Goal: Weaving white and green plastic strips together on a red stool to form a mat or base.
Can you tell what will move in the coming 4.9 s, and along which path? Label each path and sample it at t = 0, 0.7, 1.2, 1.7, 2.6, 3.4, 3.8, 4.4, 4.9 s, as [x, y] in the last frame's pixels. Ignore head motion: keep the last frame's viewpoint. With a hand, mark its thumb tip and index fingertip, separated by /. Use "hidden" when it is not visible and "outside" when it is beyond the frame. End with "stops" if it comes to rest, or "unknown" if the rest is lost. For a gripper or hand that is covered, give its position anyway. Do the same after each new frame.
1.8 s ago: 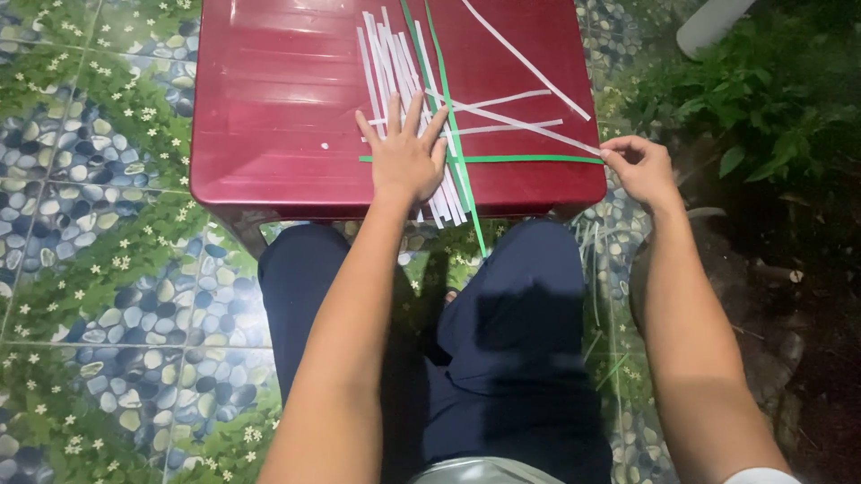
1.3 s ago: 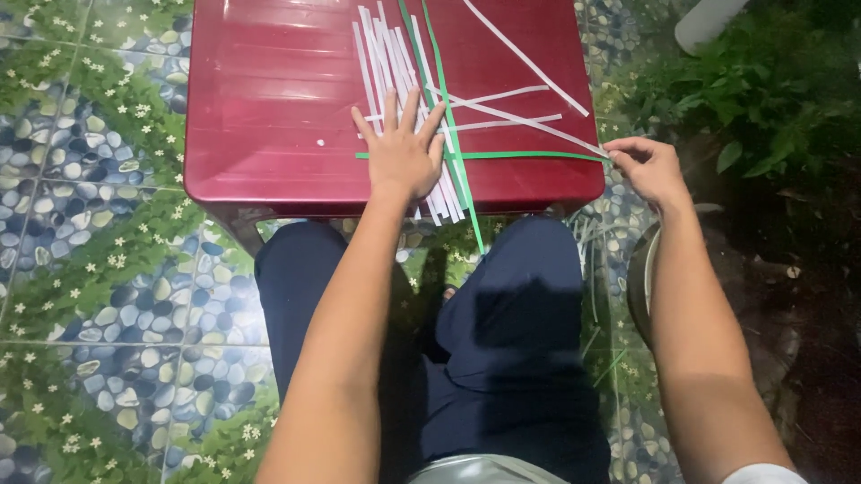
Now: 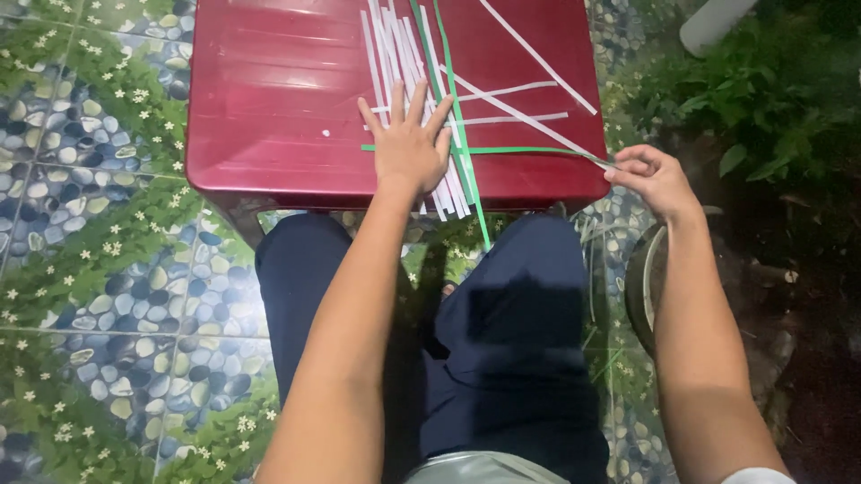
white plastic strip: [526, 120] [518, 119] [465, 110] [460, 109] stops
green plastic strip: [498, 149] [498, 149] [498, 149] [498, 149] [497, 146] [496, 130] stops
left hand: [452, 128]/[452, 93] [453, 129]/[452, 93] [452, 129]/[452, 93] [453, 130]/[452, 93] [452, 129]/[451, 98] [465, 140]/[451, 99] [467, 142]/[451, 100] unknown
right hand: [606, 176]/[615, 161] [598, 173]/[600, 169] [504, 202]/[494, 194] [505, 199]/[485, 190] [485, 151]/[475, 144] [476, 141]/[474, 130] [475, 142]/[470, 118] [469, 141]/[457, 119] [469, 143]/[459, 118]

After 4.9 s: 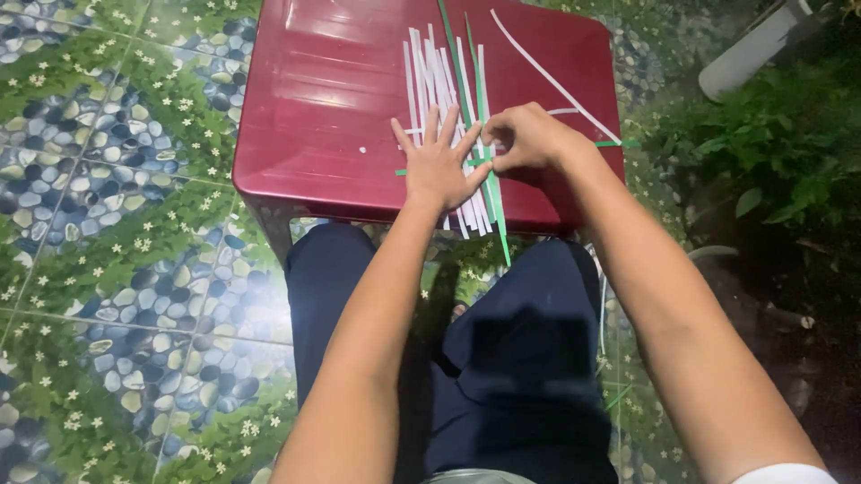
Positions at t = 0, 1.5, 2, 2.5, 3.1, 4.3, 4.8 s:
left hand: [492, 164]/[481, 125] [482, 176]/[466, 135] [483, 173]/[477, 137] [488, 176]/[478, 137] [488, 174]/[478, 136] [493, 169]/[470, 118] [495, 169]/[479, 121]
right hand: [497, 166]/[489, 143] [468, 137]/[449, 114] [470, 169]/[447, 107] [480, 167]/[445, 106] [476, 166]/[443, 99] [482, 172]/[466, 96] [488, 170]/[476, 101]

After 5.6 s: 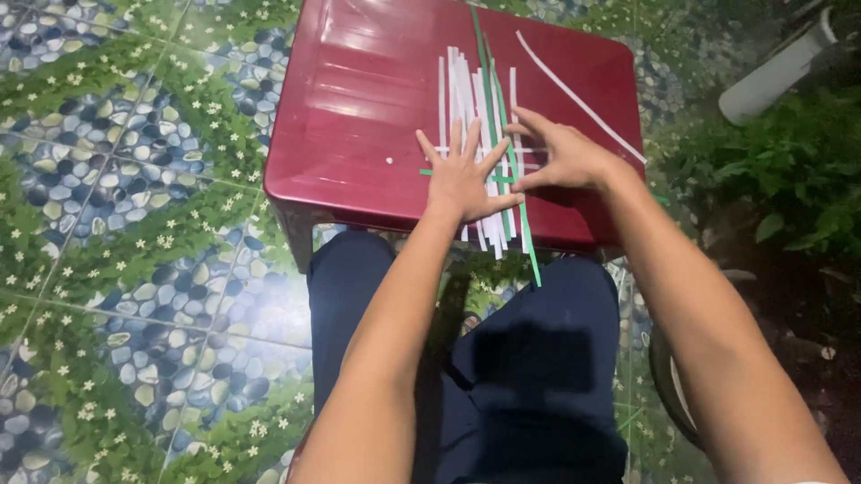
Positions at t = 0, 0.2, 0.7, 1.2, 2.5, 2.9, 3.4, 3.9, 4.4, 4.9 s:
white plastic strip: [576, 98] [576, 98] [576, 98] [576, 98] [576, 98] [576, 108] [581, 120] [676, 126] [656, 260] [657, 264]
right hand: [515, 193]/[512, 109] [525, 189]/[516, 113] [526, 195]/[517, 119] [524, 206]/[517, 124] [533, 183]/[546, 102] [571, 126]/[577, 105] [589, 124]/[590, 122] [683, 142]/[682, 134] [661, 273]/[656, 266] [659, 267]/[656, 254]

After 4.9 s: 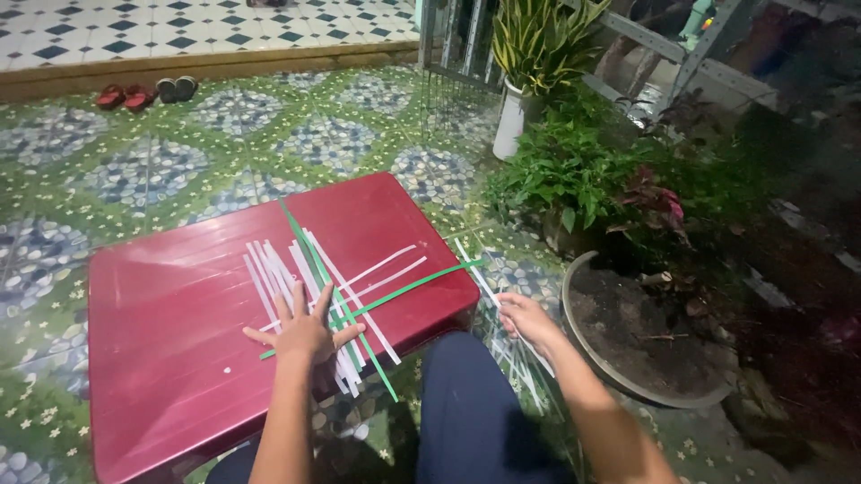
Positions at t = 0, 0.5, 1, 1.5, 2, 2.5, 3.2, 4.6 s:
white plastic strip: [500, 307] [493, 298] [480, 288] [450, 296] [461, 309] [471, 309] [408, 309] [358, 315]
right hand: [501, 309]/[496, 299] [487, 302]/[482, 293] [487, 292]/[477, 287] [460, 303]/[449, 295] [465, 313]/[460, 301] [480, 318]/[472, 305] [416, 327]/[419, 303] [364, 328]/[362, 318]

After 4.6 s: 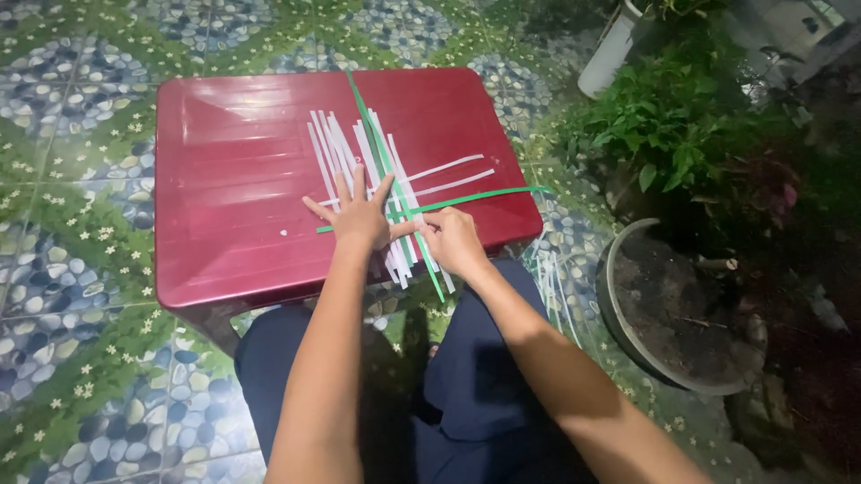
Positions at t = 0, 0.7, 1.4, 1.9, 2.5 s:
white plastic strip: [418, 215] [420, 217] [415, 208] [413, 196] [411, 196]
right hand: [422, 229]/[421, 219] [431, 245]/[425, 233] [432, 245]/[423, 225] [431, 236]/[422, 218] [422, 229]/[412, 207]

